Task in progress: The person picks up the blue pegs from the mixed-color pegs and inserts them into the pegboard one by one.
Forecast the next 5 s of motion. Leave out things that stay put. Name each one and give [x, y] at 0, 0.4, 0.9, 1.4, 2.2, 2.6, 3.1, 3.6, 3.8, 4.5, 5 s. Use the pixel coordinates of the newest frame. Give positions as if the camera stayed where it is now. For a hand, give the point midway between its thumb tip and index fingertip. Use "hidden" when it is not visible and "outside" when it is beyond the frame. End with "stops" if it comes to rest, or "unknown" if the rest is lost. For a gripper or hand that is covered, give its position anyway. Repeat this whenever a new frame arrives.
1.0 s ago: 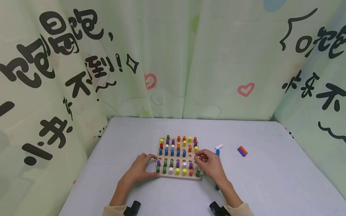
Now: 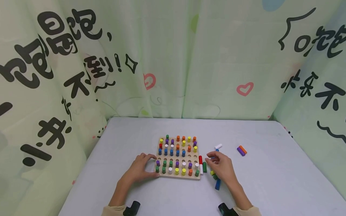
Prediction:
blue peg: [217, 151] [217, 151] [217, 151] [217, 151] [217, 153] [217, 152] [218, 153] [215, 153] [213, 153] [205, 156] [199, 156]
right hand: [210, 157] [215, 157] [219, 157] [221, 155] [221, 154] [223, 154] [223, 155] [221, 156] [219, 156] [211, 156] [206, 156]

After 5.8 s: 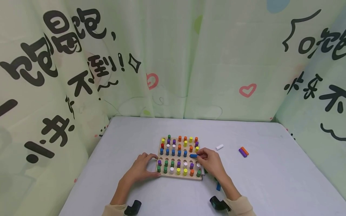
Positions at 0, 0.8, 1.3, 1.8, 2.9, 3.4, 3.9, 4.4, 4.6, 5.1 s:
right hand: [200, 154] [197, 152] [198, 153] [204, 155] [214, 157] [217, 158] [218, 158] stops

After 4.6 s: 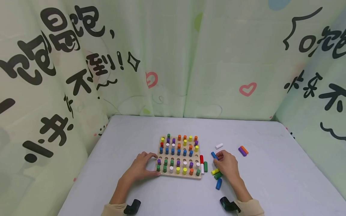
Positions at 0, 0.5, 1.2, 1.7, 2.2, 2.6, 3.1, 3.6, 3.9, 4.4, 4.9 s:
blue peg: [214, 155] [214, 156] [210, 155] [204, 156] [201, 157] [200, 156] [198, 156] stops
right hand: [219, 158] [220, 158] [216, 157] [210, 158] [206, 158] [206, 158] [205, 155] [203, 152] [201, 151] [200, 150] [203, 153]

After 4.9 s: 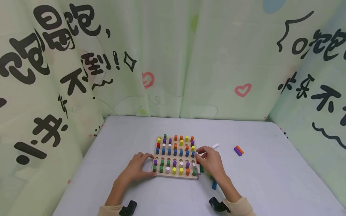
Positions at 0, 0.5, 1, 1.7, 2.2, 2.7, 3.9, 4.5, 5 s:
blue peg: [214, 185] [214, 185] [214, 185] [214, 185] [214, 184] [214, 186] [204, 170] [194, 161] [188, 156]
right hand: [200, 153] [203, 161] [212, 169] [218, 179] [217, 182] [216, 185] [207, 170] [197, 162] [191, 158]

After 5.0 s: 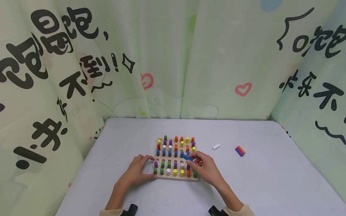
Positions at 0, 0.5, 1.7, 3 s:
blue peg: [188, 158] [180, 156] [166, 157] [158, 159]
right hand: [192, 159] [185, 157] [172, 157] [162, 155]

